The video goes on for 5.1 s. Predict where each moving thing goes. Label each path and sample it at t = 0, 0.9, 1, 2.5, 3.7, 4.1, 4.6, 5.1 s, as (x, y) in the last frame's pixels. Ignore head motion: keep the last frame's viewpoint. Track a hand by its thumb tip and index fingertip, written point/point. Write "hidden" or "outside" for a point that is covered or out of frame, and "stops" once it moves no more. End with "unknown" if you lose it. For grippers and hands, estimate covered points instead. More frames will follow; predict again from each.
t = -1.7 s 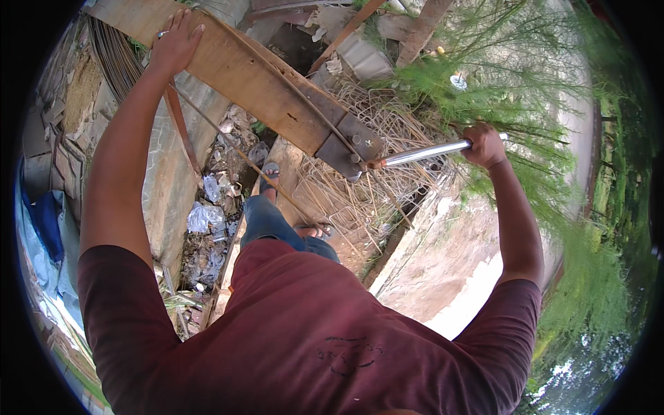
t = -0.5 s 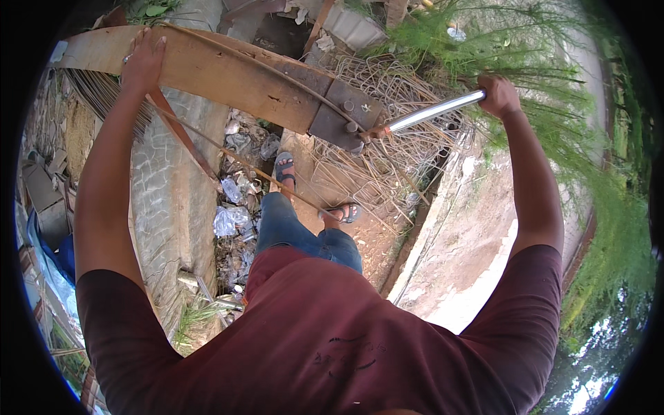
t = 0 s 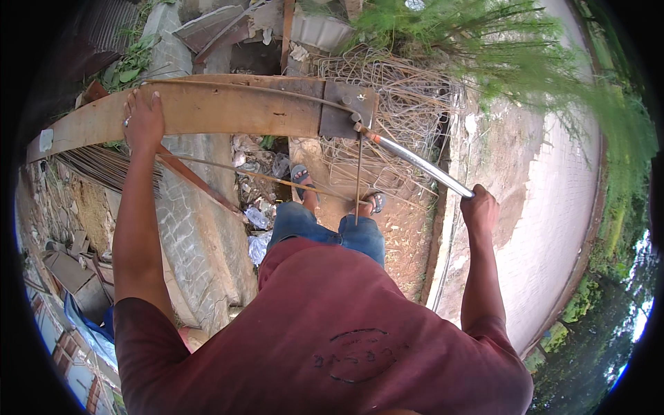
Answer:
silver rebar bending lever: (417, 162) (414, 161) (412, 163) (411, 154) (374, 145) (346, 125) (459, 48) (429, 32)
bent rusty rebar rod: hidden hidden hidden hidden (270, 83) (247, 77) (253, 71) (255, 70)
right hand: (469, 194)/(471, 198) (461, 199)/(466, 202) (459, 201)/(464, 204) (456, 192)/(463, 196) (380, 193)/(385, 191) (362, 192)/(368, 191) (407, 142)/(409, 150) (394, 110)/(397, 121)

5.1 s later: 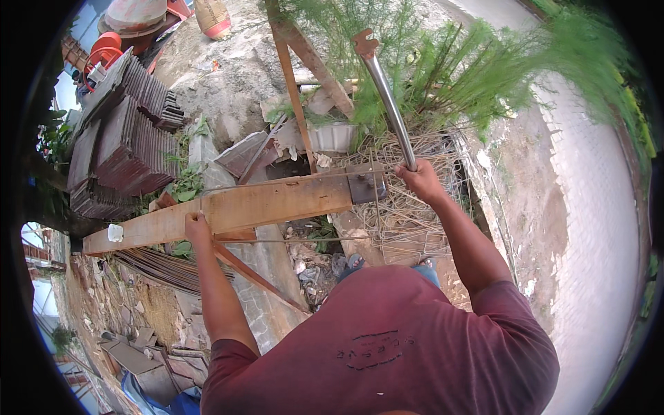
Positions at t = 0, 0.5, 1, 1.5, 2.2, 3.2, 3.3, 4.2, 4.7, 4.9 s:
silver rebar bending lever: (391, 107) (385, 118) (382, 128) (424, 197) (427, 235) (429, 221) (435, 205) (407, 194) (432, 172) (432, 151)
bent rusty rebar rod: (296, 177) (297, 180) (300, 183) (302, 183) (312, 183) (306, 186) (302, 186) (318, 186) (321, 184) (315, 185)
left hand: (200, 210)/(198, 215) (213, 210)/(209, 213) (213, 210)/(208, 214) (333, 241)/(326, 225) (375, 241)/(363, 240) (371, 242)/(361, 237) (363, 238)/(355, 228) (296, 187)/(274, 175) (291, 180)/(269, 175) (290, 180)/(269, 174)
right hand: (395, 169)/(401, 176) (396, 172)/(405, 179) (400, 177)/(408, 182) (452, 232)/(466, 236) (472, 244)/(484, 238) (468, 237)/(483, 233) (471, 224)/(485, 224) (439, 219)/(447, 218) (453, 170)/(457, 165) (454, 143)/(458, 138)

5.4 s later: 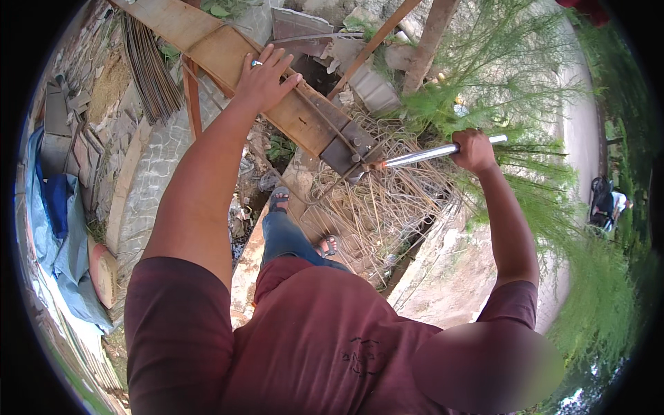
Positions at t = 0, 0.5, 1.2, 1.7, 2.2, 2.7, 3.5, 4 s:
silver rebar bending lever: (427, 155) (420, 157) (415, 154) (408, 160) (367, 231) (440, 245) (412, 266) (404, 271)
bent rusty rebar rod: (311, 105) (313, 109) (307, 106) (303, 100) (312, 97) (322, 94) (342, 90) (320, 94)
left hand: (297, 77)/(287, 54) (297, 76)/(288, 51) (283, 67)/(266, 43) (279, 63)/(263, 39) unknown
right hand: (456, 150)/(461, 147) (449, 151)/(452, 148) (466, 143)/(469, 140) (468, 160)/(469, 157) (371, 293)/(382, 300) (404, 295)/(408, 300) (346, 333)/(345, 338) (398, 290)/(400, 292)

